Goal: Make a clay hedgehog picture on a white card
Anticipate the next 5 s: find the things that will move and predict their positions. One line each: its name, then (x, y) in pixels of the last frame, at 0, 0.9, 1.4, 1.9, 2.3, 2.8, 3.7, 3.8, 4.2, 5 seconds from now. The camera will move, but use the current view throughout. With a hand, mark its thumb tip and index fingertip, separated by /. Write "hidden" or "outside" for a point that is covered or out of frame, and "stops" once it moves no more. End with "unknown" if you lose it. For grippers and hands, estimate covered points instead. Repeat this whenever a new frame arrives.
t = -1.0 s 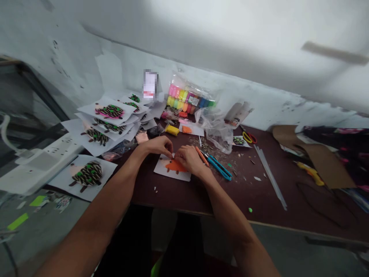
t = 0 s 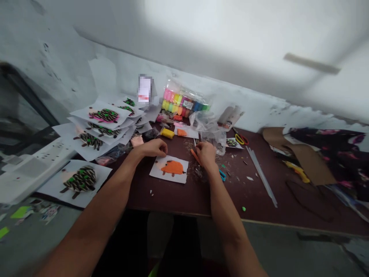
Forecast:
short brown twig: hidden hidden hidden (178, 148) (172, 153) (169, 155) stops
left hand: (164, 156)/(165, 156) (162, 149)/(164, 150) stops
right hand: (197, 147)/(195, 147) (199, 147)/(198, 146) (198, 145)/(196, 145) (179, 150)/(178, 149) (174, 154)/(172, 155) (173, 153)/(171, 156) (172, 154)/(170, 157) (172, 154)/(170, 157) (172, 154)/(170, 157) (196, 148)/(196, 149)

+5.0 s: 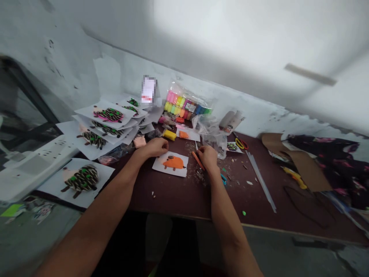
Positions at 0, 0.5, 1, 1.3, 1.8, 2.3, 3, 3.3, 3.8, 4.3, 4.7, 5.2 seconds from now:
short brown twig: hidden (192, 150) (176, 157) (172, 158) stops
short brown twig: hidden hidden hidden hidden hidden hidden hidden hidden hidden (188, 150) (174, 158) (174, 159)
right hand: (198, 150)/(197, 152) (195, 149)/(194, 150) (178, 157)/(175, 158) (175, 158)/(173, 160) (174, 158)/(171, 159) (174, 159)/(172, 161) (174, 157)/(174, 158) (203, 148)/(200, 150) (203, 152)/(201, 153) (189, 150)/(187, 151) (176, 158)/(174, 159) (175, 159)/(172, 160)

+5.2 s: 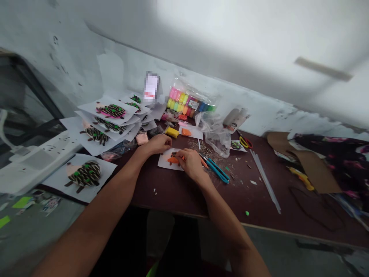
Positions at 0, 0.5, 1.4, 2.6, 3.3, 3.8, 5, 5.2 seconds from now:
right hand: (177, 156)/(175, 158) (178, 156)/(175, 159) (205, 147)/(203, 148) (178, 156)/(174, 157) (175, 156)/(172, 157) (176, 156)/(172, 158) (206, 148)/(204, 147) (207, 148)/(205, 147)

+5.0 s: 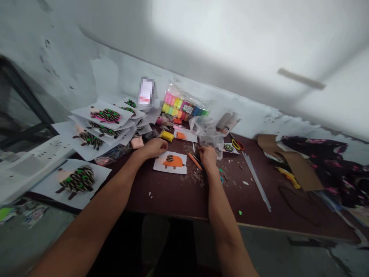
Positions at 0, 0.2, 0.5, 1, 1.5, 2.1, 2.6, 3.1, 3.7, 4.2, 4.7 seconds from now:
short brown twig: hidden hidden (188, 149) (171, 161) stops
short brown twig: hidden hidden hidden hidden hidden hidden hidden hidden hidden (189, 151) (174, 158)
right hand: (201, 151)/(198, 150) (201, 150)/(199, 150) (192, 149)/(189, 149) (170, 161)/(168, 162) (169, 160)/(167, 162) (169, 161)/(167, 162) (169, 161)/(167, 163) (202, 150)/(199, 152) (200, 151)/(198, 152) (191, 151)/(189, 149) (176, 157)/(170, 157)

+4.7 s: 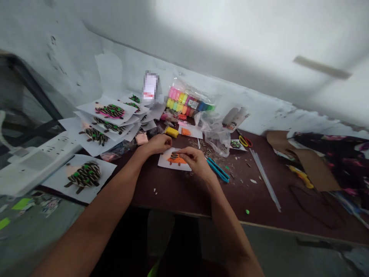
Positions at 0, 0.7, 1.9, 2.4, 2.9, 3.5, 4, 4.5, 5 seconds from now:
short brown twig: (179, 155) (174, 158) stops
right hand: (180, 154)/(175, 154) (175, 158)/(170, 159) (171, 158)/(170, 160) (171, 157)/(171, 160) (172, 157)/(172, 160) (211, 150)/(207, 150) (208, 150)/(207, 150) (205, 151)/(204, 152) (210, 151)/(206, 148)

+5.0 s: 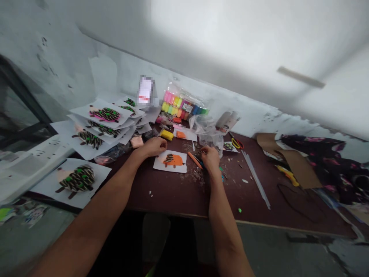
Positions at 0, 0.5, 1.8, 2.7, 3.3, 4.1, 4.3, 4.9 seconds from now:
short brown twig: hidden (194, 152) (184, 152) (170, 161) (171, 158) (167, 162) stops
right hand: (204, 153)/(200, 150) (196, 152)/(194, 152) (183, 153)/(182, 153) (169, 162)/(166, 165) (171, 156)/(167, 155) (167, 160)/(165, 164) stops

